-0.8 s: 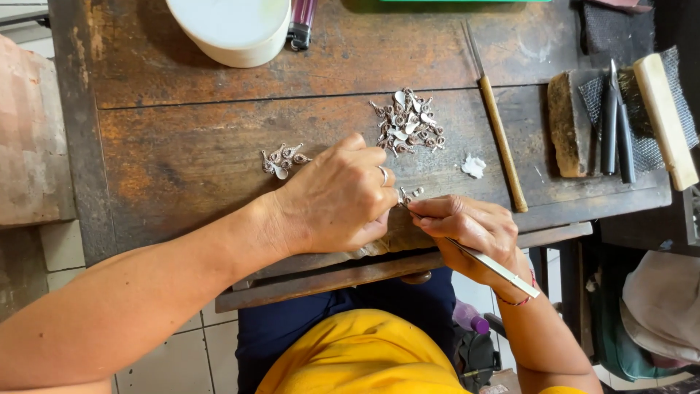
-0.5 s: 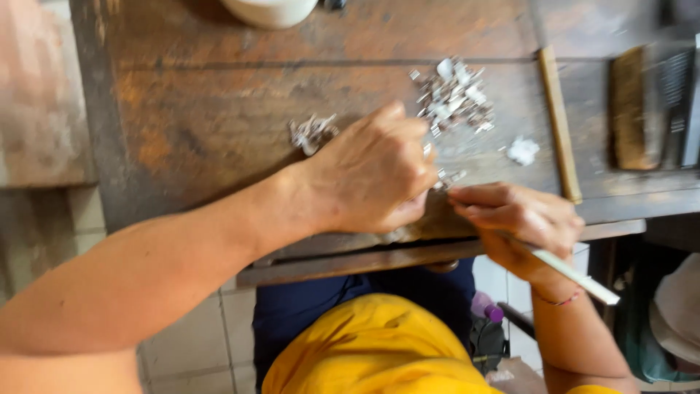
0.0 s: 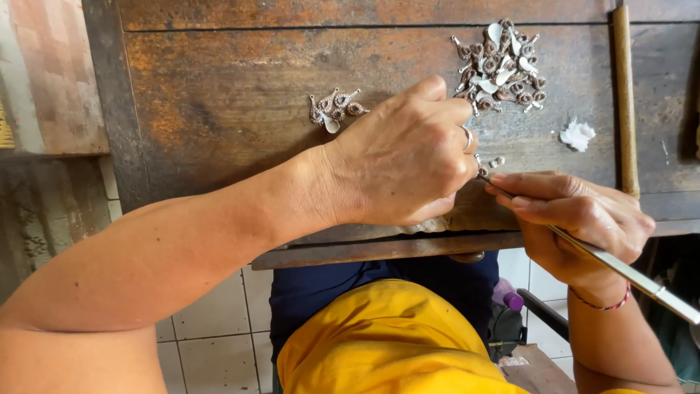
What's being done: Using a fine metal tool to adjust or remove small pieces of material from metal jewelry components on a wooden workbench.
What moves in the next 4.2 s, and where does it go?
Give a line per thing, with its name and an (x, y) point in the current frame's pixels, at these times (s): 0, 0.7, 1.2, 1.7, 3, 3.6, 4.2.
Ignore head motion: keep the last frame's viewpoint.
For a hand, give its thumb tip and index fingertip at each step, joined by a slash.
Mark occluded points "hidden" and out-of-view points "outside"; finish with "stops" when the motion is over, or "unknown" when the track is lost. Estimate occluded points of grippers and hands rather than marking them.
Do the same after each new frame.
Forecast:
long metal tweezers: (596, 253) (581, 208) (579, 257) (610, 217) (603, 255) (565, 262) (536, 275)
left hand: (458, 176)/(430, 173) (455, 180)/(434, 175) (455, 190)/(435, 172) (438, 168)/(423, 165) (485, 186)/(454, 172) (481, 225)/(447, 193) (476, 186)/(450, 205)
right hand: (502, 191)/(523, 215) (494, 183)/(525, 190) (497, 214)/(506, 215) (520, 177)/(556, 195) (512, 196)/(545, 204) (495, 201)/(512, 214) (488, 206)/(496, 220)

